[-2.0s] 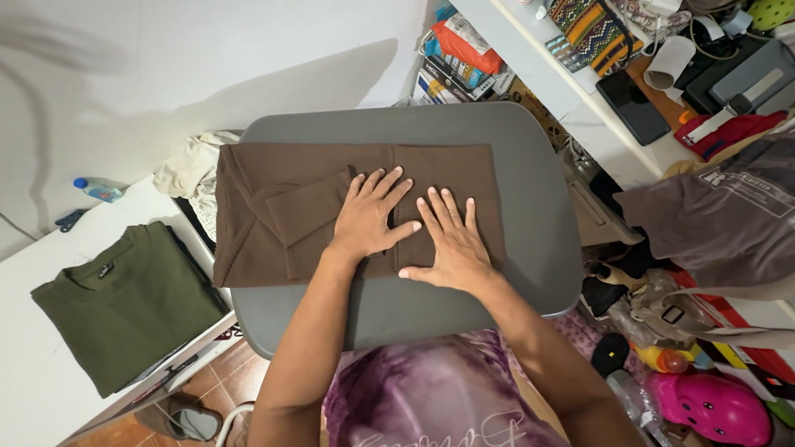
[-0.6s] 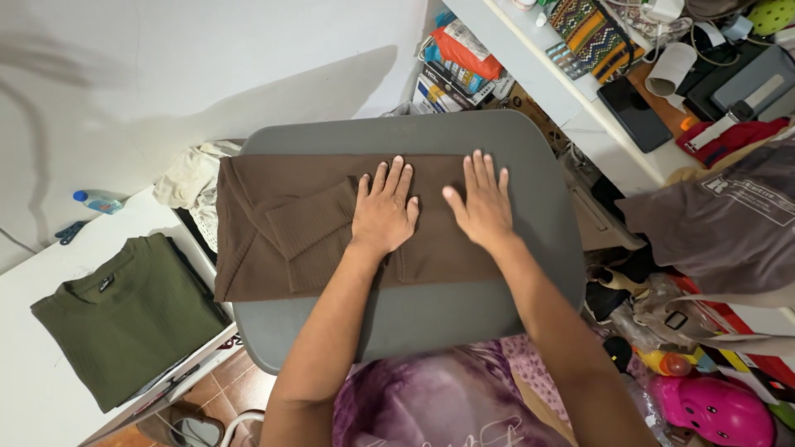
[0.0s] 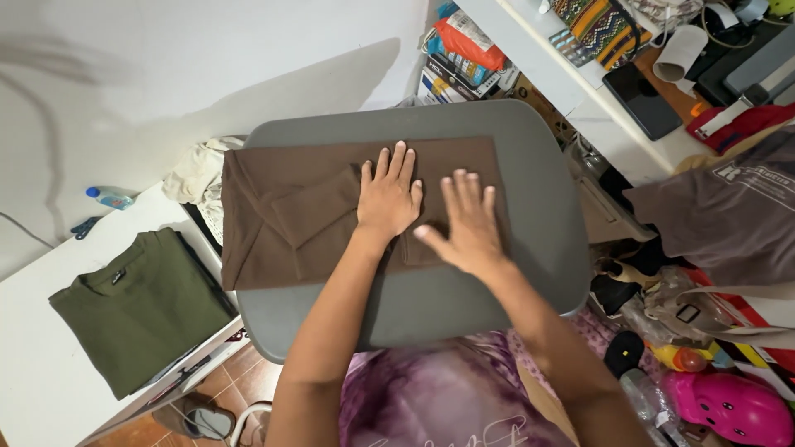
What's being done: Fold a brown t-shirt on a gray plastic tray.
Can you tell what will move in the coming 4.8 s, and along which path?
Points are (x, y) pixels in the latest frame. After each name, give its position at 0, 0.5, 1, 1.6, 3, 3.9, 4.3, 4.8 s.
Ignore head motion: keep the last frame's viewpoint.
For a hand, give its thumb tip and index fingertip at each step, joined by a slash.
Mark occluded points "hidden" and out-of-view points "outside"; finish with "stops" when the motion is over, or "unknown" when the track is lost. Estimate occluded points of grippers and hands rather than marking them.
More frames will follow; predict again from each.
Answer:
right hand: (419, 232)/(452, 178) (407, 232)/(428, 186) (413, 173)/(423, 142) (445, 220)/(473, 177) (451, 236)/(470, 197) (422, 228)/(441, 182) (403, 258)/(417, 207) (482, 193)/(499, 169)

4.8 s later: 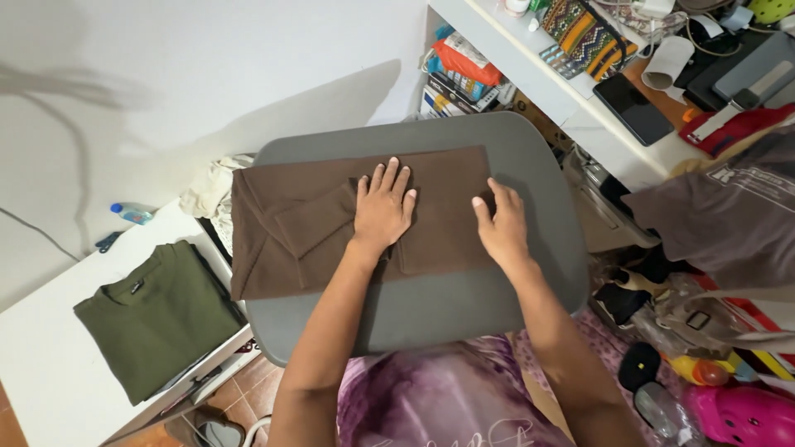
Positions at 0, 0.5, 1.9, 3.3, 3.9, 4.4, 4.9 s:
brown t-shirt: (368, 221) (398, 225) (404, 215) stops
left hand: (412, 193)/(404, 168) (400, 205)/(387, 175) (352, 197)/(319, 175) (350, 203)/(329, 176) (403, 232)/(386, 197) (319, 248)/(284, 218) (348, 260)/(323, 221)
right hand: (475, 202)/(491, 178) (511, 207)/(527, 170) (410, 212)/(413, 180) (412, 203)/(415, 173) (401, 226)/(396, 192) (400, 225)/(398, 192) (355, 256)/(347, 217)

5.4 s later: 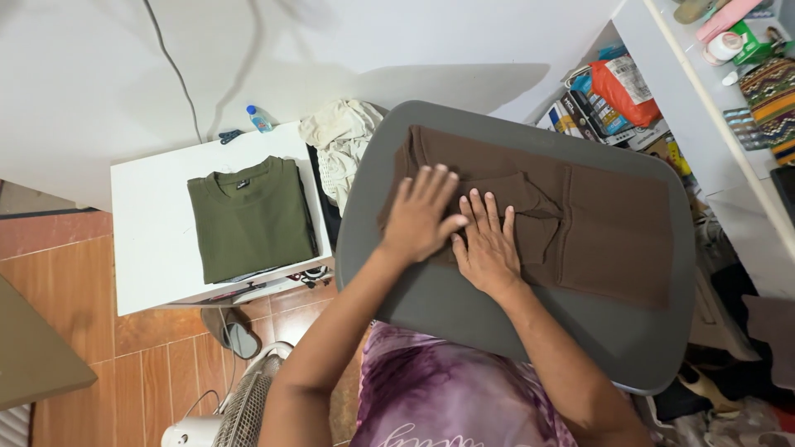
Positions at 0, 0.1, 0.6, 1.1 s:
left hand: (462, 215)/(445, 171) (470, 222)/(458, 179) (419, 208)/(397, 166) (448, 195)/(434, 155)
right hand: (455, 239)/(466, 199) (456, 240)/(466, 200) (452, 234)/(463, 197) (437, 217)/(448, 178)

